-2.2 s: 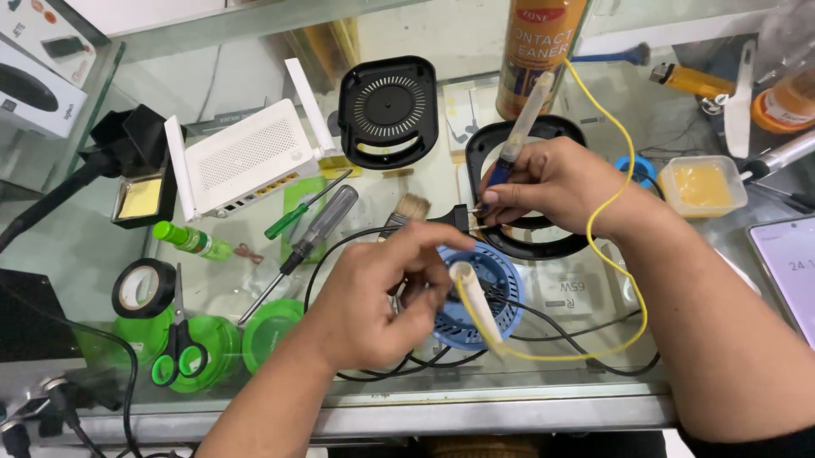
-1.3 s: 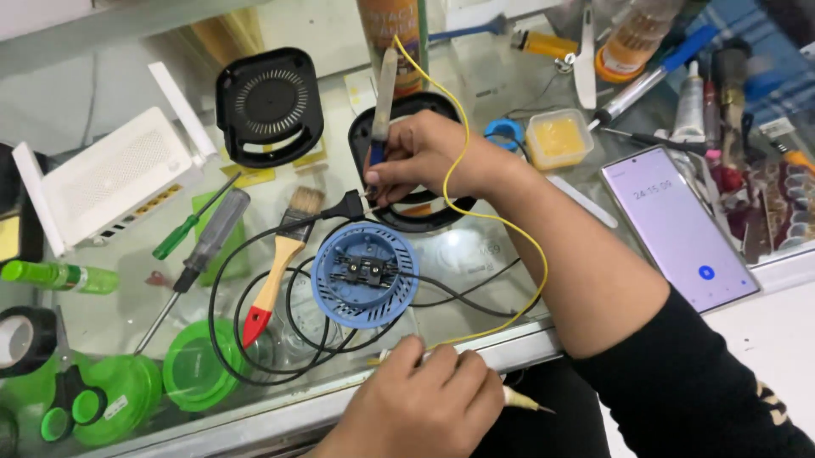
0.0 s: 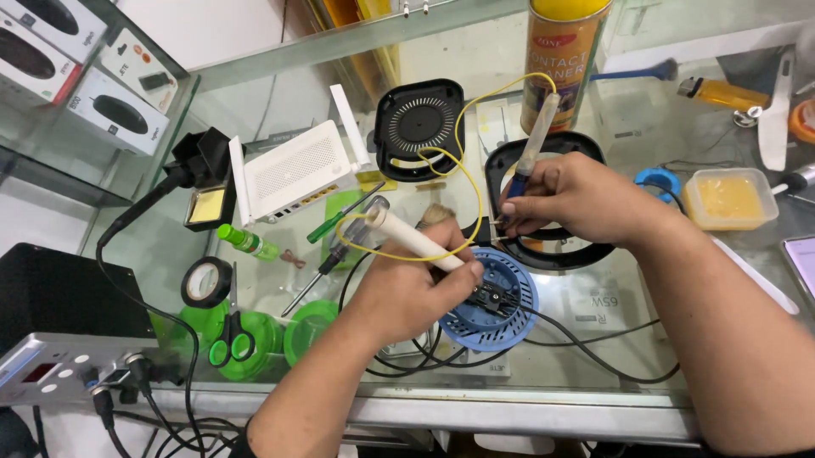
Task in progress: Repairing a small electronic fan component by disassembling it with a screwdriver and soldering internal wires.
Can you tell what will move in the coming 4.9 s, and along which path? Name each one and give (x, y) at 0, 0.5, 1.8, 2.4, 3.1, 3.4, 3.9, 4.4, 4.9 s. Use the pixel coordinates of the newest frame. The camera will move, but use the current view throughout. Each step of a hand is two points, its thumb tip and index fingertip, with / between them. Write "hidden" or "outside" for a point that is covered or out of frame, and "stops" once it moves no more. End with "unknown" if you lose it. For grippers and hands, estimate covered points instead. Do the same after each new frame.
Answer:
white test probe with yellow wire: (418, 242) (444, 253) (429, 248) (455, 263) (452, 250) (451, 248) (448, 248) (431, 261) (458, 266)
left hand: (475, 270)/(468, 259) (487, 276)/(477, 271) (478, 275)/(468, 277) (486, 291)/(471, 289) (494, 283)/(476, 289) (494, 284)/(478, 286) (494, 286)/(477, 287) (483, 294)/(466, 294) (499, 299)/(476, 297)

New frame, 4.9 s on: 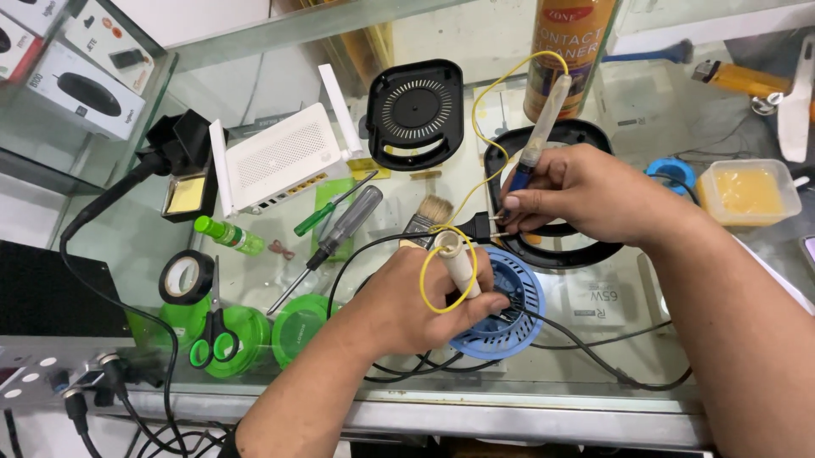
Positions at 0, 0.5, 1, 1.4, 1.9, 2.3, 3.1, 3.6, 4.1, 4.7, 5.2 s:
white test probe with yellow wire: (458, 265) (386, 246) (313, 244) (373, 238) (449, 271) (454, 270) (477, 278) (453, 267) (445, 263) (449, 269) (451, 268)
blue and clear test probe: (540, 134) (541, 135) (583, 110) (576, 117) (551, 131) (547, 134) stops
black power plug with cord: (478, 228) (476, 227) (492, 206) (490, 211) (479, 222) (478, 224) stops
left hand: (502, 302)/(477, 298) (462, 276)/(461, 281) (389, 225)/(398, 219) (447, 253)/(443, 254) (501, 290)/(476, 283) (497, 288)/(479, 280) (522, 299)/(504, 283) (510, 291)/(501, 284) (487, 283)/(477, 277) (499, 292)/(487, 293) (497, 293)/(484, 291)
right hand: (508, 203)/(504, 209) (507, 203)/(502, 205) (531, 177)/(526, 185) (529, 185)/(532, 192) (512, 199)/(500, 199) (509, 203)/(502, 204) (509, 207)/(498, 208) stops

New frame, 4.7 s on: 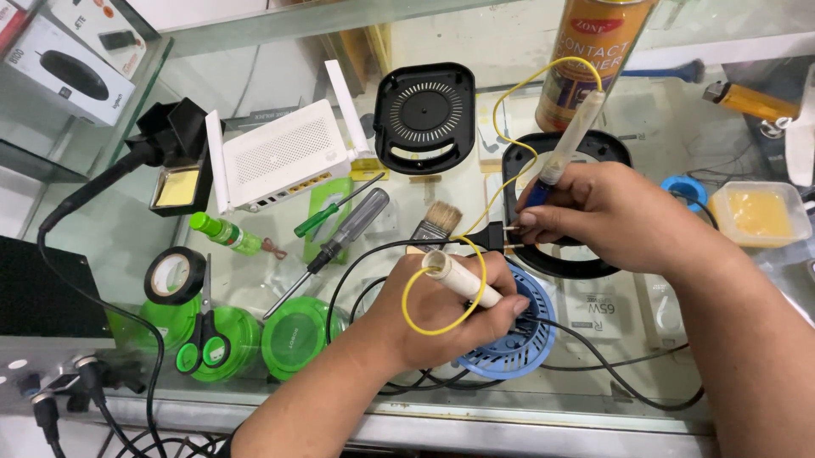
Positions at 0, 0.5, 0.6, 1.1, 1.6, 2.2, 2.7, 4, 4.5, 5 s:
white test probe with yellow wire: (461, 279) (463, 278) (465, 270) (460, 259) (472, 277) (462, 255) (449, 264) (413, 202) stops
blue and clear test probe: (567, 149) (566, 149) (566, 148) (565, 147) (562, 149) (560, 151) (570, 153) (536, 131) stops
grey-handled screwdriver: (331, 247) (331, 247) (331, 247) (331, 247) (331, 247) (331, 247) (331, 247) (349, 232) (474, 191) (555, 216)
black power plug with cord: (490, 238) (490, 237) (491, 237) (493, 237) (490, 239) (492, 238) (490, 237) (475, 216) stops
round blue fan housing: (502, 323) (502, 323) (502, 323) (502, 323) (502, 323) (502, 323) (502, 323) (520, 345) (512, 331) (512, 328)
left hand: (518, 306)/(502, 305) (515, 307)/(499, 303) (518, 301)/(498, 298) (515, 293)/(495, 295) (528, 310)/(510, 306) (513, 293)/(499, 293) (509, 303)/(507, 295) (361, 247)/(333, 236) (497, 209)/(460, 137) (552, 245)/(546, 161)
right hand: (523, 220)/(510, 218) (523, 219)/(508, 218) (524, 220)/(506, 213) (525, 219)/(510, 218) (524, 220)/(511, 218) (523, 219)/(511, 222) (523, 218)/(513, 222) (538, 383)/(500, 255) (543, 372)/(505, 285) (535, 300)/(540, 298)

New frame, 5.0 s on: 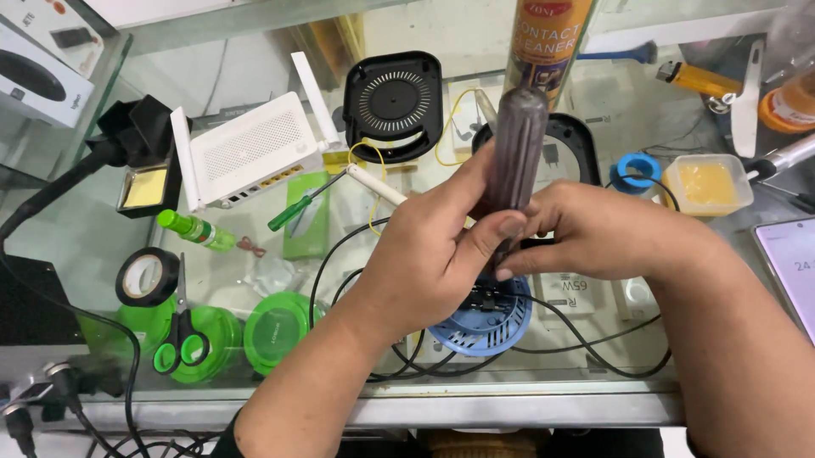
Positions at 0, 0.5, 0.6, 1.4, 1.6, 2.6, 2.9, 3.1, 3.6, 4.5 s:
grey-handled screwdriver: (509, 191) (511, 190) (511, 189) (505, 188) (509, 195) (508, 190) (499, 184) (503, 186) (578, 252) (546, 211)
round blue fan housing: (479, 303) (478, 305) (478, 305) (475, 306) (474, 304) (472, 304) (470, 304) (471, 304) (473, 310) (476, 321)
left hand: (509, 219)/(502, 140) (507, 217)/(504, 138) (508, 219)/(503, 138) (504, 219)/(511, 150) (508, 224)/(510, 152) (509, 223)/(500, 156) (502, 216)/(492, 141) (504, 219)/(494, 147) (532, 272)/(597, 182) (572, 219)/(568, 151)
right hand: (503, 276)/(509, 275) (499, 284)/(498, 279) (503, 284)/(503, 274) (503, 337)/(477, 268) (501, 333)/(488, 274) (499, 338)/(457, 249) (498, 336)/(470, 271) (498, 337)/(472, 270) (506, 313)/(469, 270) (490, 345)/(456, 257)

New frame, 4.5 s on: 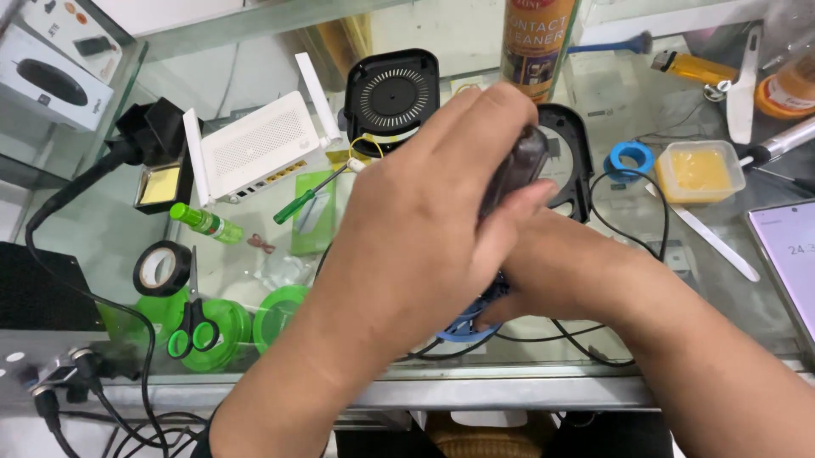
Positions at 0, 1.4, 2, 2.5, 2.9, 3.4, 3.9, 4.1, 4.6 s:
grey-handled screwdriver: (509, 181) (546, 235) (586, 201) (631, 349) (623, 357) (476, 138) (510, 142) (511, 143) (535, 180)
round blue fan housing: (469, 303) (473, 307) (456, 286) (443, 272) (457, 275) (468, 286) (469, 294) (467, 294) (465, 304)
left hand: (542, 192)/(533, 126) (538, 174)/(635, 229) (591, 208)/(603, 181) (639, 270)/(624, 215) outside/(698, 391) (471, 99)/(506, 92) (515, 121)/(540, 124) (515, 123)/(540, 126) (570, 188)/(527, 141)
right hand: (484, 327)/(450, 242) (493, 293)/(471, 190) (484, 309)/(479, 235) (477, 289)/(447, 238) (491, 288)/(448, 243) (484, 326)/(441, 236) (482, 326)/(464, 260) (481, 326)/(466, 260) (487, 315)/(462, 255)

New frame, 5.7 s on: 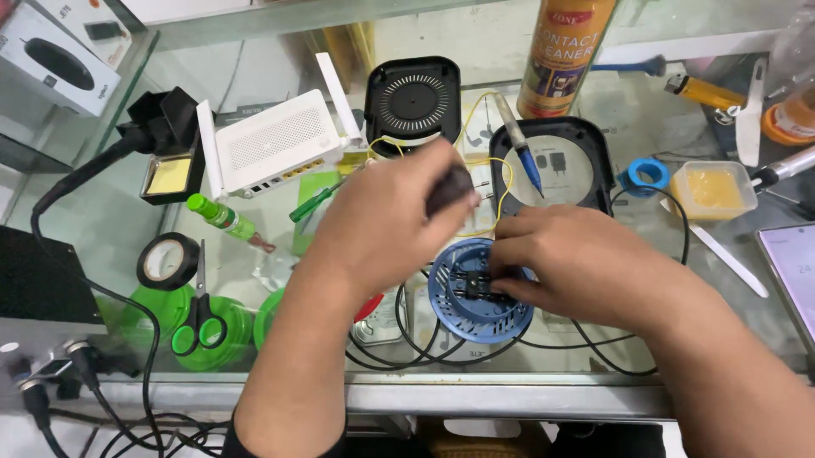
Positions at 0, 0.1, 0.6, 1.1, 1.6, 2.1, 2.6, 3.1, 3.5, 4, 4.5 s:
grey-handled screwdriver: (439, 197) (391, 260) (404, 285) (401, 289) (402, 293) (425, 246) (454, 248) (456, 248) (456, 253) (461, 258) (457, 241)
small black plastic clamp: hidden hidden hidden hidden (524, 229) (514, 245) (520, 251) (520, 252) (521, 254) (523, 256) (520, 232)
left hand: (468, 205)/(442, 188) (471, 276)/(442, 248) (489, 335)/(463, 260) (493, 328)/(473, 246) (486, 340)/(467, 254) (478, 258)/(459, 233) (492, 251)/(496, 230) (495, 255)/(505, 229) (497, 262)/(512, 229) (492, 266)/(517, 234) (482, 247)/(507, 197)
right hand: (498, 287)/(508, 280) (499, 286)/(510, 280) (499, 286)/(500, 274) (502, 287)/(520, 276) (535, 235)/(535, 231) (528, 239)/(519, 234) (528, 245)/(522, 245) (525, 245)/(515, 245) (525, 245)/(516, 245) (525, 242)/(517, 247) (532, 224)/(517, 208)

